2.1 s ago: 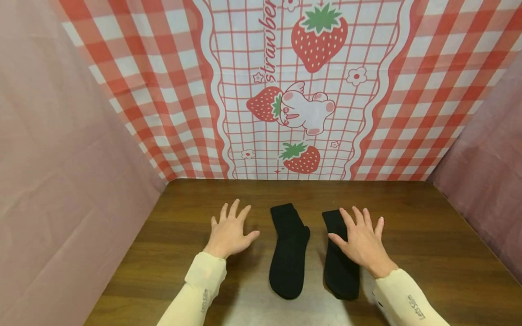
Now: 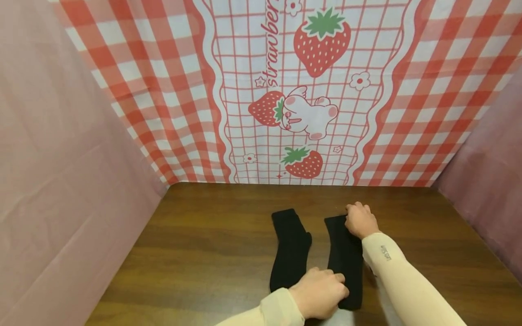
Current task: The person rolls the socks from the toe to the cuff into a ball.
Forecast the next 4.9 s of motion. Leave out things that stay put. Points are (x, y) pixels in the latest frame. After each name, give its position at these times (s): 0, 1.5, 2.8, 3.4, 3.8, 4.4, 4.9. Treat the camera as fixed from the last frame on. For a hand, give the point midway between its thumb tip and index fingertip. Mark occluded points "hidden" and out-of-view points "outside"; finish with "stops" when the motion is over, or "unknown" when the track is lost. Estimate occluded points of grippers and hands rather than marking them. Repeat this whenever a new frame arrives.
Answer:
black sock: (346, 259) (344, 258) (325, 247) (301, 247) (292, 248) (290, 250) (289, 251)
left hand: (344, 301) (337, 297) (318, 290) (292, 286) (282, 288) (278, 290) (277, 291)
right hand: (350, 213) (349, 215) (335, 201) (315, 198) (306, 200) (301, 204) (300, 205)

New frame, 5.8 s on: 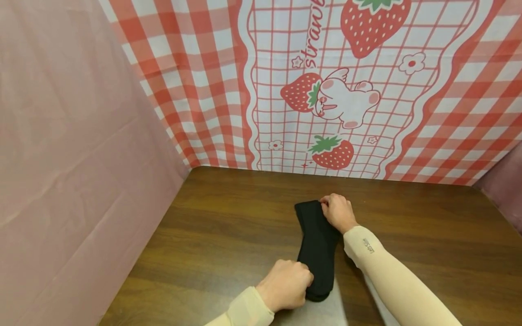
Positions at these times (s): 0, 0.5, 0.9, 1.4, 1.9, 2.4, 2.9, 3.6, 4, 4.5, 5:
left hand: (305, 288) (306, 286) (309, 282) (311, 280) (312, 282) (313, 284) (316, 285) (314, 290) (315, 285) (313, 279) (314, 275)
right hand: (325, 201) (326, 202) (333, 220) (340, 244) (336, 264) (330, 281) (327, 290) (324, 295) (326, 290) (327, 281) (327, 276)

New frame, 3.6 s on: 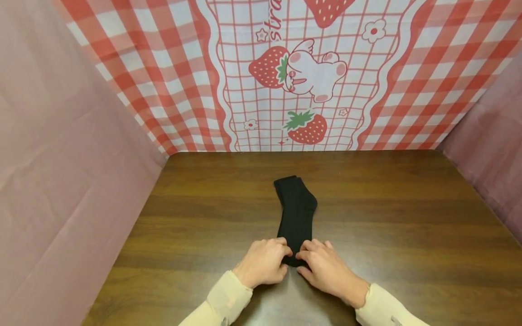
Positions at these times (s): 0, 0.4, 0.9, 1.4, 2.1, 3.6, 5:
left hand: (292, 260) (294, 256) (292, 250) (292, 247) (293, 252) stops
right hand: (301, 264) (303, 259) (304, 251) (304, 246) (306, 251) stops

